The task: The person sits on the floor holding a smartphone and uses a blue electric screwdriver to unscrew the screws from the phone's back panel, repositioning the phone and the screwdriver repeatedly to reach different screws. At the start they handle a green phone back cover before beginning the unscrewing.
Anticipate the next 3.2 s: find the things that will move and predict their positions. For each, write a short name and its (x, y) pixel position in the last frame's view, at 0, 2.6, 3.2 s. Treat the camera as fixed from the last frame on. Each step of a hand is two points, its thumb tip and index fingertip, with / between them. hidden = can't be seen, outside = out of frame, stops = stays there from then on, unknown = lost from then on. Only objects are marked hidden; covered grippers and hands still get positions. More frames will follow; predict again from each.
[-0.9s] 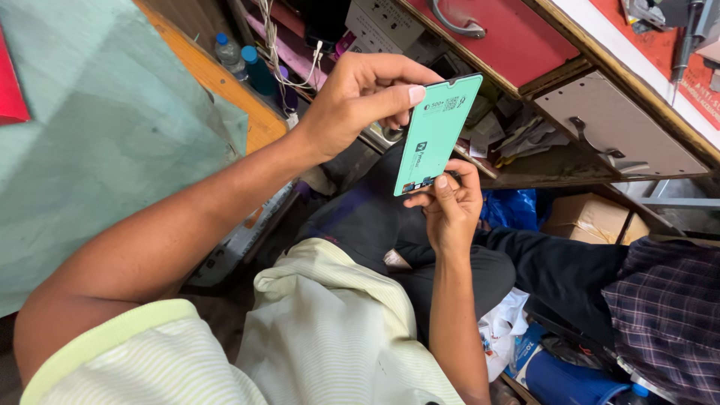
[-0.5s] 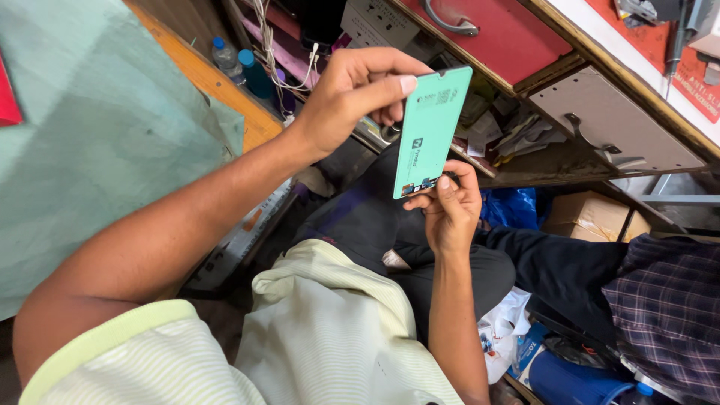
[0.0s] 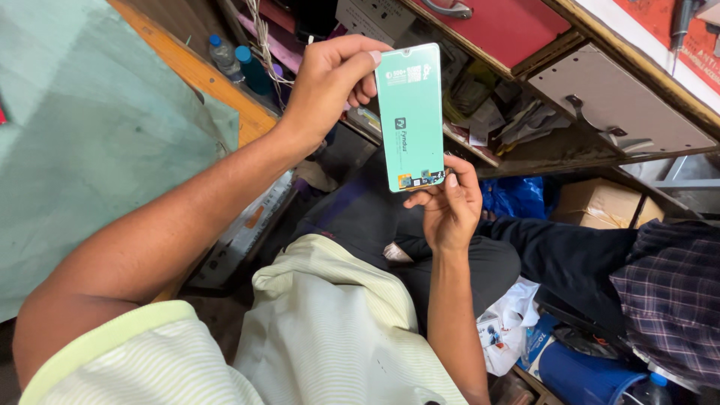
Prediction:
smartphone body with exposed silver frame: hidden outside (413, 220)
left hand: (373, 54)/(392, 57) outside (436, 183)/(448, 233)
right hand: (454, 175)/(442, 159) outside (459, 269)/(467, 208)

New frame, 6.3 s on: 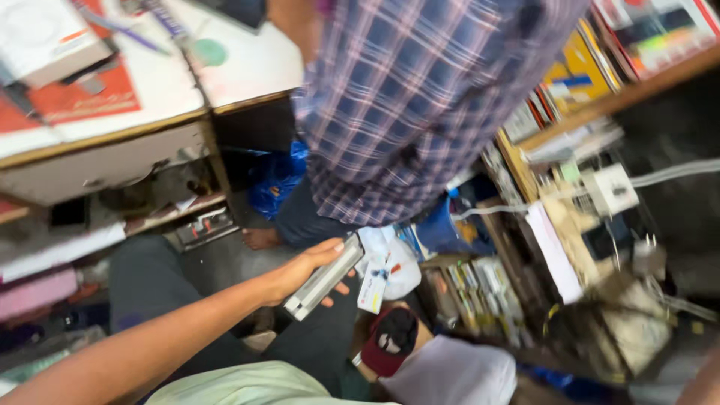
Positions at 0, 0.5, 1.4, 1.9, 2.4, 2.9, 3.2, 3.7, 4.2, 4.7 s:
smartphone body with exposed silver frame: (325, 277) (277, 293) outside outside outside outside outside outside outside outside
blue electric screwdriver: hidden hidden (198, 371) (176, 335) (166, 310) (161, 320) (162, 308) (162, 306) (163, 309) (166, 316)
left hand: (340, 246)/(355, 252) (284, 259)/(305, 260) outside outside outside outside outside outside outside outside
right hand: (618, 70)/(649, 70) (613, 101)/(655, 94) (195, 387)/(192, 342) (174, 344)/(161, 320) (165, 322)/(150, 293) (164, 331)/(144, 303) (160, 319)/(143, 291) (160, 319)/(141, 290) (162, 322)/(144, 293) (165, 330)/(148, 302)

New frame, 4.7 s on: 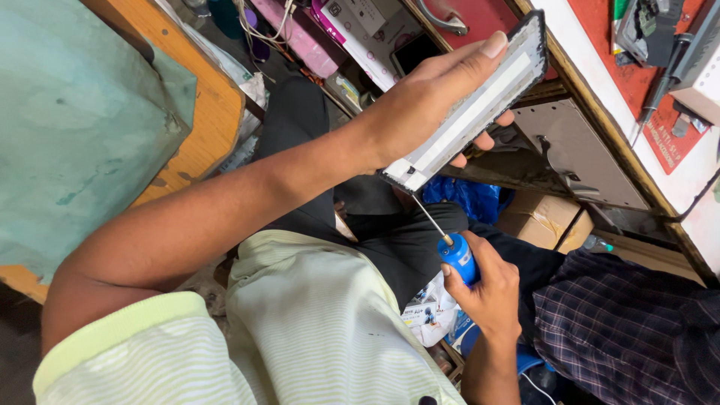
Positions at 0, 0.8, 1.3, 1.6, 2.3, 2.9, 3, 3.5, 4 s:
smartphone body with exposed silver frame: (470, 106) (470, 134) (472, 131) (473, 104) (456, 83) (456, 77) (465, 79) stops
blue electric screwdriver: (458, 260) (445, 257) (440, 255) (439, 255) (426, 259) (422, 259) (421, 266) (415, 271) (416, 269)
left hand: (500, 36)/(524, 68) (504, 66)/(527, 107) (498, 66)/(522, 98) (473, 52)/(515, 60) (404, 63)/(462, 23) (407, 57)/(468, 16) (420, 58)/(474, 21) (411, 44)/(491, 33) (411, 53)/(482, 36)
right hand: (443, 262)/(460, 237) (431, 260)/(446, 232) (427, 258)/(441, 230) (426, 257)/(440, 231) (418, 259)/(418, 238) (418, 260)/(412, 237) (423, 262)/(408, 242) (427, 267)/(398, 253) (426, 263)/(398, 248)

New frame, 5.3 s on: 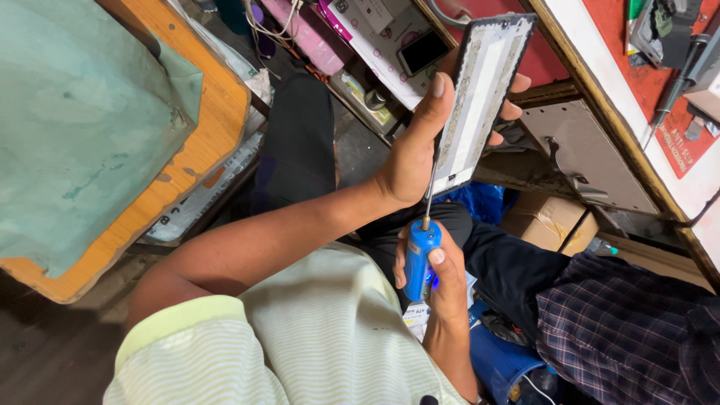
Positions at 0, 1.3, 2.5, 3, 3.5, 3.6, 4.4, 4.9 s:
smartphone body with exposed silver frame: (477, 104) (489, 123) (479, 135) (473, 138) (479, 142) (477, 145) (474, 151) (475, 152)
blue electric screwdriver: (421, 260) (431, 262) (435, 253) (436, 250) (435, 248) (436, 247) (439, 246) (443, 258)
left hand: (434, 80)/(494, 62) (456, 96)/(508, 71) (448, 109)/(494, 83) (447, 116)/(495, 90) (448, 116)/(502, 96) (446, 120)/(499, 98) (442, 134)/(494, 105) (453, 138)/(495, 104)
right hand: (437, 251)/(405, 234) (454, 249)/(411, 236) (461, 239)/(418, 226) (464, 235)/(421, 222) (463, 232)/(421, 218) (463, 230)/(421, 217) (466, 231)/(423, 217) (480, 236)/(425, 234)

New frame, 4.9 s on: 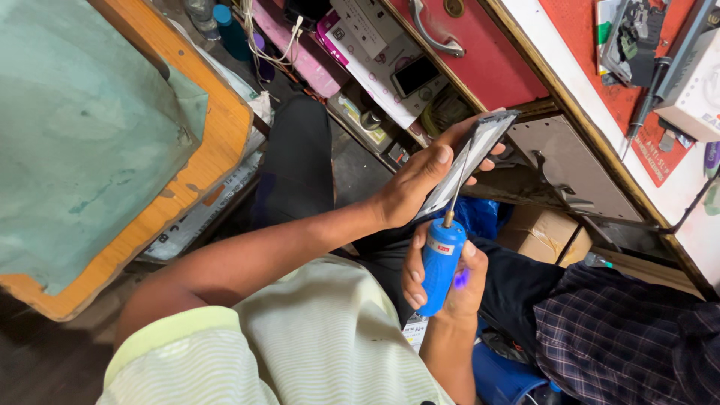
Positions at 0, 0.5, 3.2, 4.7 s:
smartphone body with exposed silver frame: (466, 163) (473, 131) (565, 20) hidden
blue electric screwdriver: (440, 266) (438, 277) (430, 280) (378, 321)
left hand: (445, 150)/(483, 119) (455, 167)/(472, 108) (602, 17)/(574, 19) (438, 260)/(435, 259)
right hand: (475, 243)/(422, 243) (472, 250)/(420, 256) (464, 265)/(419, 248) (457, 244)/(449, 238)

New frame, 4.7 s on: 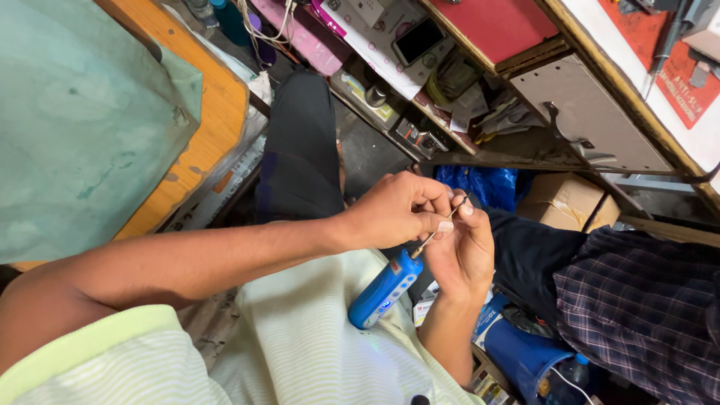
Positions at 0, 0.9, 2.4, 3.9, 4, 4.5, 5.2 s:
blue electric screwdriver: (385, 290) (384, 298) (383, 291) (389, 303) (391, 303) (389, 298) (394, 291)
left hand: (444, 225)/(441, 225) (448, 236)/(441, 236) (441, 225)/(433, 227) (452, 244)/(443, 248) (453, 244)/(443, 247) (450, 236)/(440, 239) (449, 227)/(440, 231)
right hand: (465, 208)/(456, 202) (469, 213)/(469, 211) (462, 205)/(452, 205) (667, 180)/(688, 177) (710, 148)/outside outside (715, 90)/outside

